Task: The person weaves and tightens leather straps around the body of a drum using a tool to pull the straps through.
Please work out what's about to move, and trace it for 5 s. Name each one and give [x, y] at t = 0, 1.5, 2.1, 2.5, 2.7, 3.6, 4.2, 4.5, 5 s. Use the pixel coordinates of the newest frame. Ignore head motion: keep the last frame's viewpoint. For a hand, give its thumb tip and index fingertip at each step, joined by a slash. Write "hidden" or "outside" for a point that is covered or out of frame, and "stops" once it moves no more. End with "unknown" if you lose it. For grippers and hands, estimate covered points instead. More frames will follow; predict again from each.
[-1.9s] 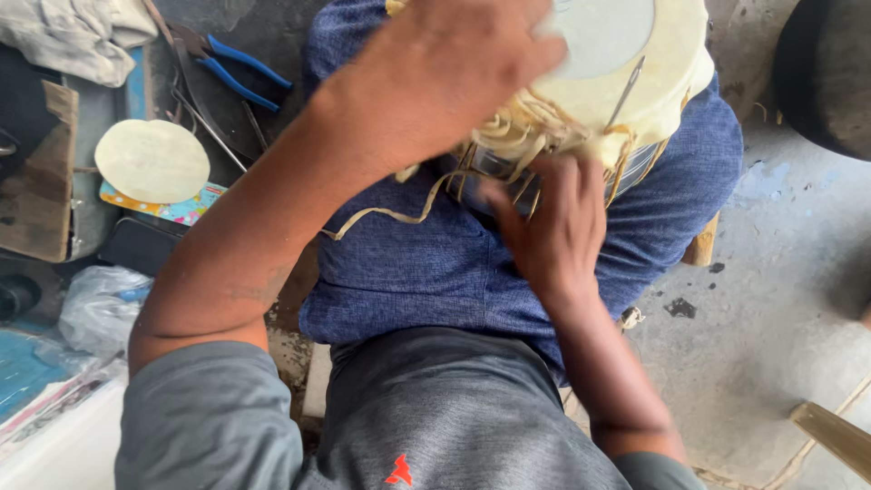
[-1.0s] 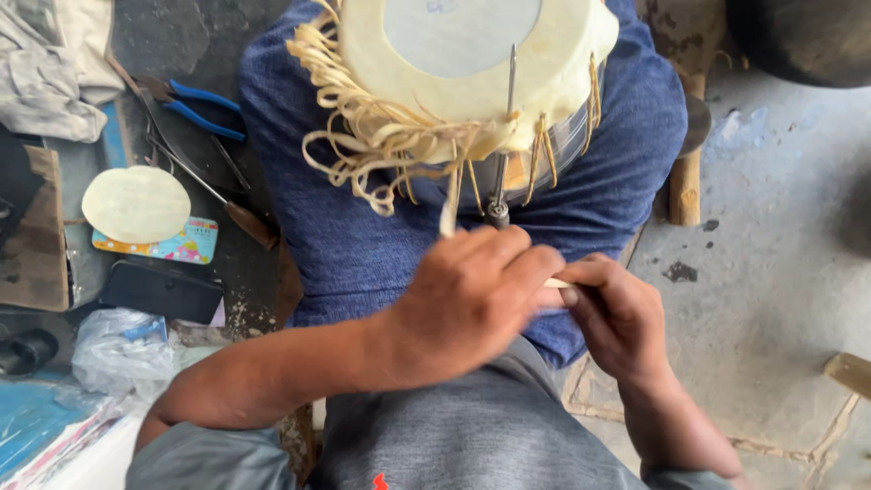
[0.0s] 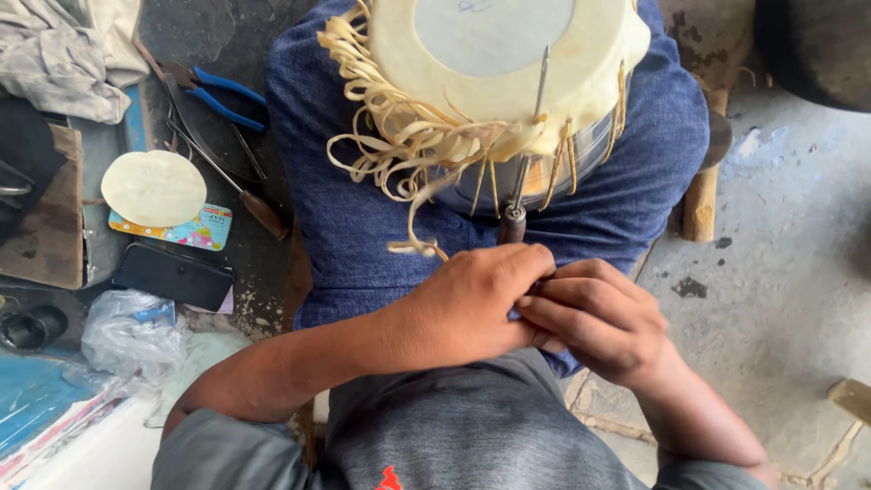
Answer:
drum with cream skin head: [504, 75] [504, 75] [504, 75] [523, 48] [516, 39] [530, 40] [533, 19] outside [529, 92]
long awl with wooden handle: [525, 163] [525, 163] [525, 163] [516, 128] [539, 178] [567, 165] [528, 109] [566, 17] [780, 277]
long rawhide lacing strap: [422, 225] [385, 148] [386, 160] [363, 75] [363, 68] [361, 68] [362, 52] [359, 85] [366, 45]
left hand: [560, 345]/[558, 273] [547, 87]/[537, 83] [545, 147]/[549, 136] [513, 65]/[496, 48] [466, 43]/[478, 42] [515, 30]/[513, 11] [517, 5]/[503, 8] [565, 71]/[521, 67] [520, 48]/[501, 47]
right hand: [537, 317]/[532, 295] [554, 82]/[563, 76] [586, 75]/[586, 72] [505, 246]/[519, 186] [540, 291]/[547, 232] [570, 305]/[552, 250] [497, 243]/[517, 203] [535, 199]/[566, 156] [685, 330]/[723, 318]

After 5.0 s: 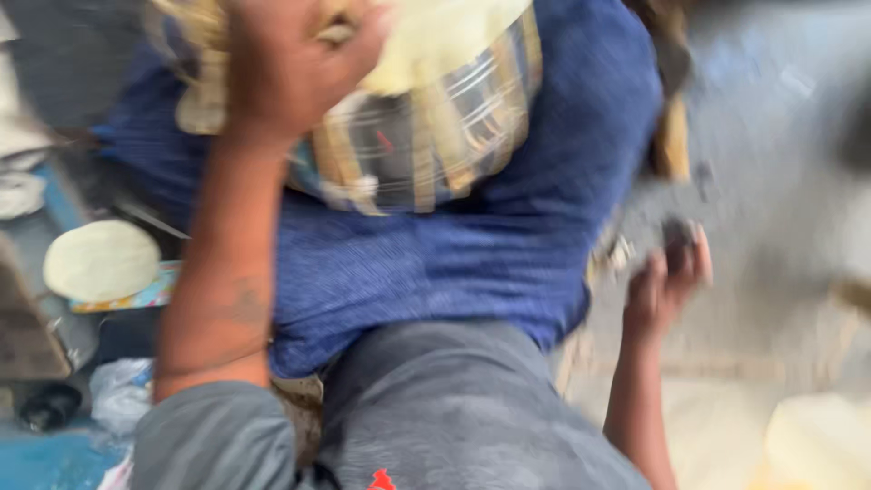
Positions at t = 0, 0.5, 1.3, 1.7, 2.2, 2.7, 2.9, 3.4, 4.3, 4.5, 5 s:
drum with cream skin head: [401, 75] [363, 95] [393, 81] [404, 69] [389, 67] stops
long awl with wooden handle: [676, 245] [611, 180] stops
long rawhide lacing strap: [201, 75] [250, 167] [288, 207] [320, 207] [346, 233] [361, 219] [373, 233] [369, 239] [394, 213] [390, 219] [388, 228]
small crumpled rag: [619, 253] [619, 253] hidden hidden hidden [640, 157] [624, 108] [481, 265] stops
left hand: [379, 26]/[360, 29] [427, 190]/[420, 196] [312, 234]/[300, 222] [307, 213]/[281, 196] [364, 261]/[329, 252] [371, 250]/[352, 239] [392, 288]/[390, 259] [373, 305]/[382, 266] [424, 225]/[434, 207] [434, 229]/[442, 206] [443, 234]/[456, 209]
right hand: [657, 258]/[693, 236] [643, 222]/[658, 217] [379, 157]/[356, 146] [375, 219]/[361, 211] [582, 142]/[578, 137] [634, 154]/[639, 141] [639, 110]/[649, 102] [507, 269]/[514, 233] [585, 102]/[590, 52] outside outside

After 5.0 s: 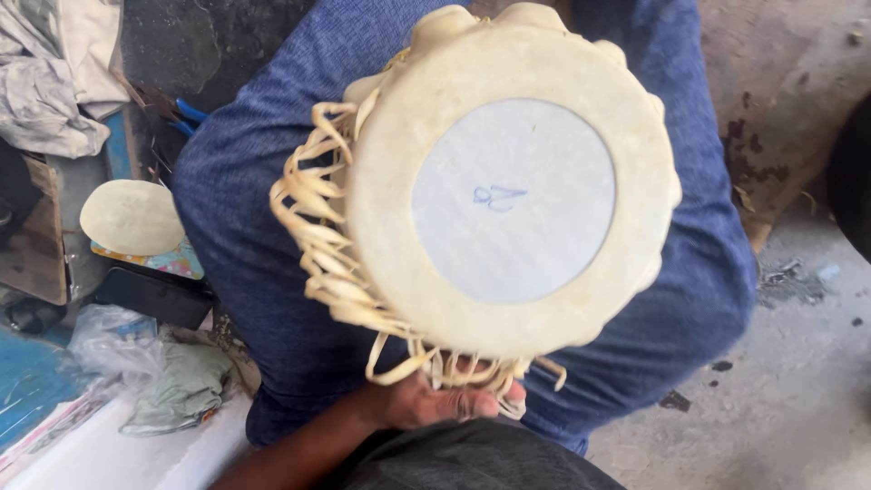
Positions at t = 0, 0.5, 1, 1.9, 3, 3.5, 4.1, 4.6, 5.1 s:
drum with cream skin head: [510, 191] [510, 191] [510, 191] [510, 191] hidden [475, 423] stops
long rawhide lacing strap: [442, 365] [439, 377] [454, 373] [469, 446] [505, 351] [498, 385] [497, 381] [475, 469] outside
left hand: [496, 408]/[516, 375] [464, 435]/[475, 399] [436, 478]/[455, 432] [483, 418]/[492, 443] [518, 409]/[514, 410] [508, 436]/[512, 428] [500, 436]/[498, 431] [440, 436]/[449, 408] outside
right hand: [731, 93]/[742, 59] [493, 301]/[483, 261] outside/[462, 421] [516, 353]/[492, 357] unknown

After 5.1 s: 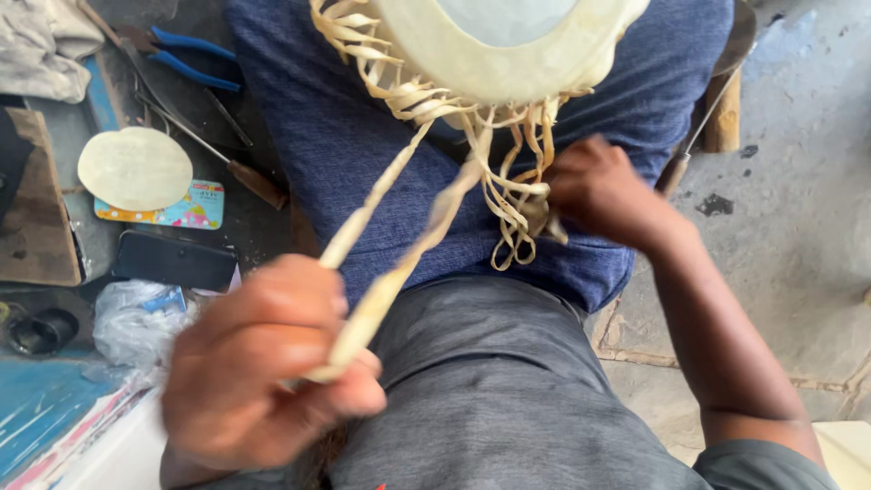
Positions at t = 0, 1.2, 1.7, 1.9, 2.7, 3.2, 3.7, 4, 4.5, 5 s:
long rawhide lacing strap: [442, 211] [525, 164] [506, 172] [504, 178] [442, 186] [394, 149] [375, 174] [412, 189] [443, 164] [410, 186]
small crumpled rag: [544, 215] outside [638, 293] [567, 288] [530, 221] [754, 184] [607, 85] [602, 123] [595, 184] [588, 243]
left hand: [388, 405]/[350, 363] [474, 144]/[467, 146] [470, 149]/[462, 152] [461, 139]/[455, 140] [441, 173]/[440, 160] [312, 161]/[312, 132] [277, 203]/[276, 195] [170, 291]/[148, 287] [429, 193]/[451, 167] [393, 393]/[373, 361]
right hand: [551, 190]/[541, 187] [706, 302]/[709, 278] [547, 211]/[548, 233] [554, 259]/[558, 281] [515, 237]/[520, 167] [766, 158]/[770, 134] [597, 93]/[581, 56] [495, 224]/[481, 208] [479, 287]/[486, 290] [542, 230]/[553, 182]

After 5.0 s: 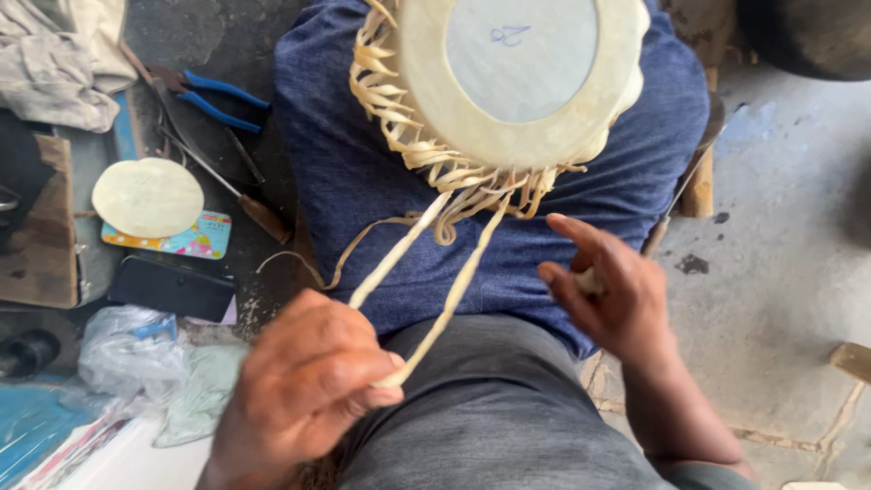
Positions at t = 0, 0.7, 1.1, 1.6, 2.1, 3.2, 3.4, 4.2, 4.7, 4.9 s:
long rawhide lacing strap: [449, 218] [446, 215] [429, 207] [457, 221] [527, 195] [446, 224] [434, 214] [413, 157] [487, 190] [460, 204]
small crumpled rag: [589, 282] [514, 305] [610, 183] [526, 192] hidden [572, 281] [554, 276] [487, 259] [450, 249] [448, 295]
left hand: [422, 405]/[406, 373] [419, 405]/[399, 380] [337, 299]/[302, 292] [381, 355]/[368, 347] [487, 171]/[483, 173] [396, 250]/[400, 241] [360, 231]/[365, 222] [468, 237]/[454, 185] [466, 177]/[462, 176] [464, 187]/[460, 191]
right hand: [547, 268]/[559, 226] [492, 303]/[512, 257] [582, 172]/[595, 151] [527, 184]/[532, 183] [782, 332]/[764, 299] [546, 274]/[552, 226] [506, 279]/[491, 250] [440, 254]/[434, 220] [422, 258]/[437, 225] [425, 309]/[407, 285]

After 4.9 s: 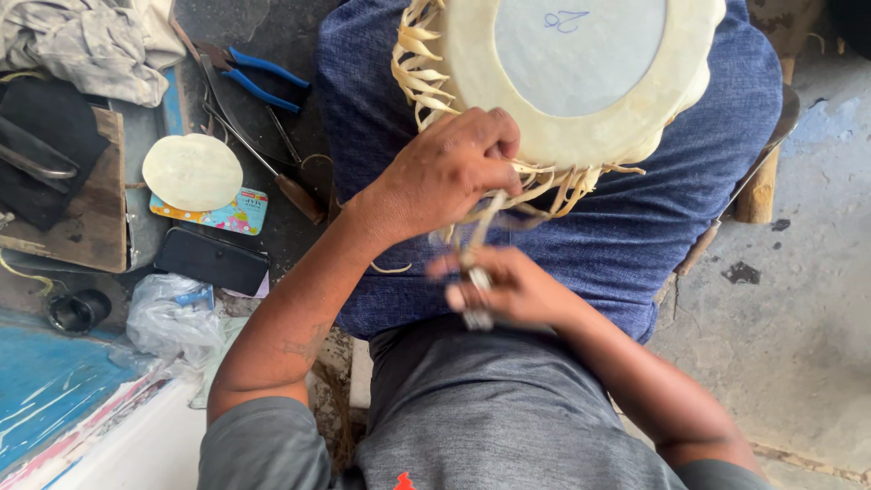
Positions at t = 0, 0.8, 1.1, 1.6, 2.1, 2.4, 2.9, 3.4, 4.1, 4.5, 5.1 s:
long rawhide lacing strap: [497, 201] [462, 186] [465, 197] [460, 199] [464, 210] [551, 188] [541, 193] [512, 207] [452, 188] [471, 196] [496, 204]
small crumpled rag: [476, 293] [666, 101] [655, 177] [585, 160] [540, 195] [586, 236] [653, 297] [649, 269] [643, 230] [555, 193] [864, 337]
left hand: [503, 184]/[498, 188] [407, 253]/[388, 230] [384, 240]/[370, 239] [392, 244]/[375, 237] [376, 270]/[367, 277] [525, 236]/[520, 232] [485, 217]/[489, 207] [513, 230]/[522, 222] [154, 204]/[141, 177] [553, 270]/[540, 230] [502, 277]/[494, 259]
right hand: [453, 304]/[436, 278] [688, 98]/[701, 60] [646, 176]/[649, 148] [589, 189]/[587, 131] [561, 200]/[559, 183] [650, 274]/[650, 273] [621, 283]/[646, 253] [554, 288]/[549, 270] [645, 229]/[648, 205] [568, 190]/[562, 177] [754, 292]/[755, 287]

